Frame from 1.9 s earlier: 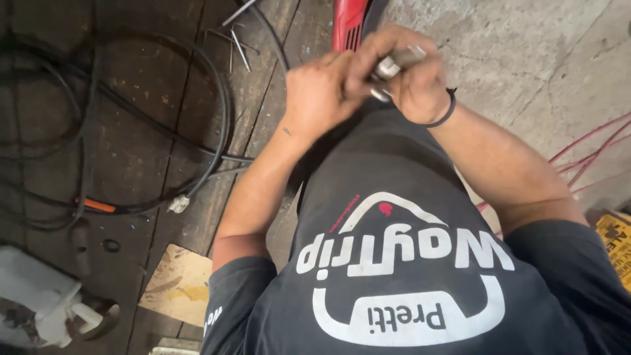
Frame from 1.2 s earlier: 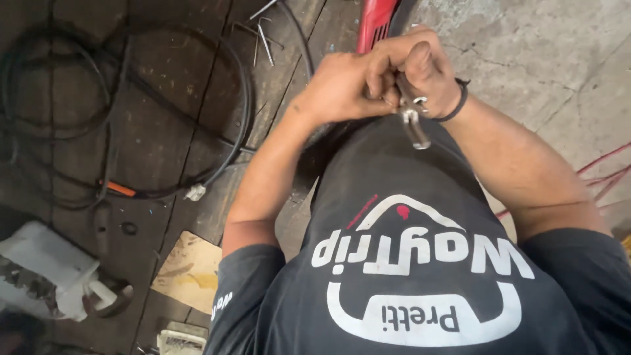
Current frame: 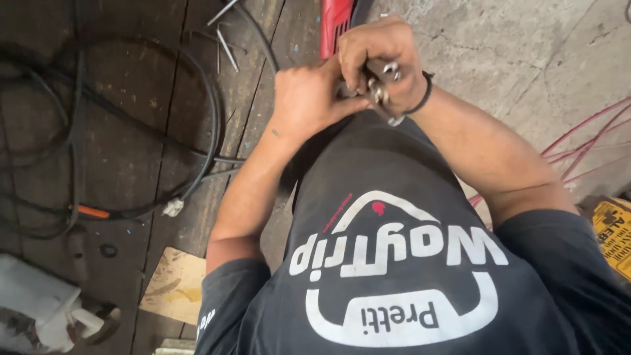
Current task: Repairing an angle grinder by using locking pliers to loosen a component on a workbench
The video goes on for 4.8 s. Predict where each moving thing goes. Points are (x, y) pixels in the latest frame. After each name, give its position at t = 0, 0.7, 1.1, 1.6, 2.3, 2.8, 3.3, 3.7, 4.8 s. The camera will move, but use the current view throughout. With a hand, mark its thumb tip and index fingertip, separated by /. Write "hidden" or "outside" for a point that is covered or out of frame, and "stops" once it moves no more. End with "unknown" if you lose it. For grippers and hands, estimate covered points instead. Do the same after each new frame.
metal locking pliers: (379, 87) (492, 31) outside outside (368, 16) (365, 22) (374, 79) (373, 79) (382, 31)
red angle grinder: (336, 26) (337, 19) outside outside outside outside outside outside (337, 7)
left hand: (372, 102)/(337, 76) (338, 75)/(333, 76) (347, 64)/(341, 66) (343, 61)/(342, 66) (344, 57)/(328, 40) (343, 48)/(329, 30) (365, 54)/(341, 72) (380, 55)/(347, 69) (391, 61)/(339, 52)
right hand: (397, 84)/(354, 88) outside/(476, 32) outside outside outside/(357, 23) outside/(354, 28) outside/(354, 90) (351, 68)/(355, 103) outside/(374, 4)

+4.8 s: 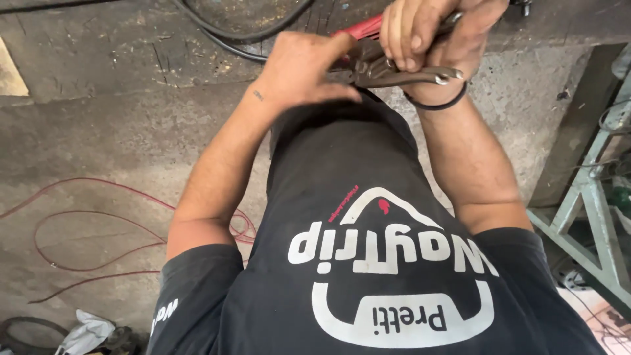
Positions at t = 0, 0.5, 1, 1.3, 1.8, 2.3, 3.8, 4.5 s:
metal locking pliers: (406, 65) (443, 63) (506, 84) (534, 21) outside outside outside outside
red angle grinder: (380, 26) (414, 15) (408, 6) outside outside outside outside outside
left hand: (363, 100)/(347, 51) (347, 56)/(342, 50) outside outside (407, 25)/outside (404, 25)/outside (421, 18)/outside (403, 26)/outside
right hand: (495, 7)/(419, 47) (614, 17)/(501, 48) (617, 113)/(570, 99) outside/(614, 16) outside outside outside outside

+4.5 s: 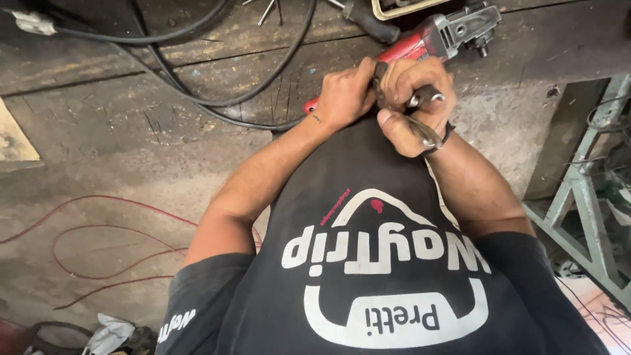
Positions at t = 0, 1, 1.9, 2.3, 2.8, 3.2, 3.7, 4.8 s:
metal locking pliers: (409, 106) (416, 118) (452, 85) (437, 108) (455, 113) (428, 83) (441, 91) (394, 94)
red angle grinder: (406, 54) (410, 48) (422, 47) (418, 48) (425, 44) (440, 35) (403, 66) (403, 66)
left hand: (369, 90)/(370, 70) (370, 83)/(379, 63) (394, 77)/(373, 65) (372, 101)/(362, 90) (419, 110)/(403, 81) (398, 66)/(374, 71) (404, 83)/(374, 66) (401, 112)/(396, 87)
right hand: (383, 107)/(402, 97) (417, 146)/(386, 137) (454, 81)/(419, 80) (469, 77)/(397, 132) (534, 106)/(424, 120) (575, 100)/(431, 75) (543, 15)/(396, 47) (425, 126)/(401, 111)

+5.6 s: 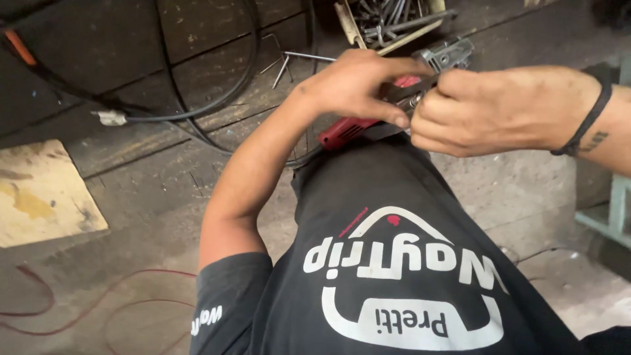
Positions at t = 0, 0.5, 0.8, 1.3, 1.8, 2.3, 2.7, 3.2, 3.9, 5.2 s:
metal locking pliers: (414, 101) (435, 90) (400, 91) (431, 91) (409, 94) (426, 88) (408, 102) (426, 88) (452, 99) (445, 75)
left hand: (409, 127)/(433, 72) (421, 92)/(417, 92) (416, 122)/(428, 64) (439, 100)/(416, 76) (413, 117)/(415, 88) (434, 99)/(413, 72) (399, 115)/(414, 77) (430, 110)/(407, 78) (421, 123)/(397, 80) (380, 97)/(365, 78)
right hand: (432, 121)/(437, 111) (412, 108)/(486, 76) (444, 104)/(443, 106) (410, 122)/(438, 40) (448, 118)/(423, 111) (426, 122)/(425, 20) (401, 120)/(414, 67) (444, 109)/(440, 73) (481, 85)/(423, 123) (502, 63)/(433, 92)

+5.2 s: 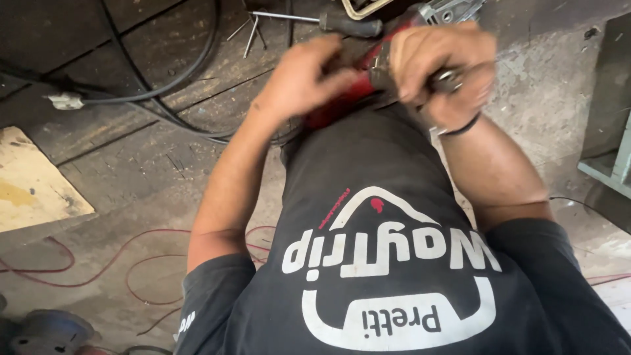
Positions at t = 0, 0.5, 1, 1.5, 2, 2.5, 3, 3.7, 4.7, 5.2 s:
metal locking pliers: (419, 81) (418, 94) (420, 112) (406, 105) (431, 115) (438, 59) (408, 97) (504, 103) (510, 78) (452, 41)
red angle grinder: (380, 64) (380, 64) (392, 68) (394, 68) (397, 61) (396, 51) (396, 41) (390, 53) (402, 55) (379, 79)
left hand: (358, 76)/(342, 50) (319, 70)/(332, 55) (382, 96)/(373, 91) (376, 89)/(370, 75) (394, 95)/(393, 68) (401, 84)/(416, 14) (395, 84)/(375, 69) (358, 74)/(361, 62) (347, 83)/(355, 61) (359, 94)/(371, 54)
right hand: (488, 80)/(409, 95) (485, 79)/(406, 110) (521, 87)/(385, 100) (429, 70)/(363, 76) (480, 59)/(385, 99) (531, 114)/(456, 21) (420, 131)/(383, 73) (524, 109)/(518, 103) (605, 4)/(520, 71) (449, 35)/(436, 31)

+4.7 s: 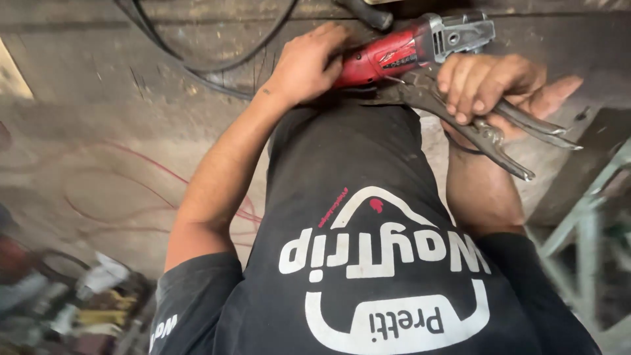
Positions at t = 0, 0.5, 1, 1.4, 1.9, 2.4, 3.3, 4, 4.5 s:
metal locking pliers: (473, 118) (433, 57) (428, 52) (352, 105) (374, 66) (369, 75) (379, 83) (343, 82) (362, 82)
red angle grinder: (392, 55) (368, 66) (370, 65) (344, 70) (346, 78) (357, 68) (385, 53) (401, 34) (406, 54)
left hand: (334, 63)/(350, 44) (342, 80)/(367, 42) (348, 76)/(366, 45) (376, 80)/(367, 56) (370, 71)/(376, 50) (372, 92)/(388, 25) (363, 76)/(366, 50) (367, 65)/(361, 48) (347, 70)/(343, 57)
right hand: (578, 81)/(484, 115) (432, 50)/(422, 40) outside/(421, 41) (317, 88)/(324, 125) outside/(344, 70) (443, 64)/(371, 66) (471, 27)/(363, 50) (386, 115)/(334, 68) (456, 104)/(364, 65)

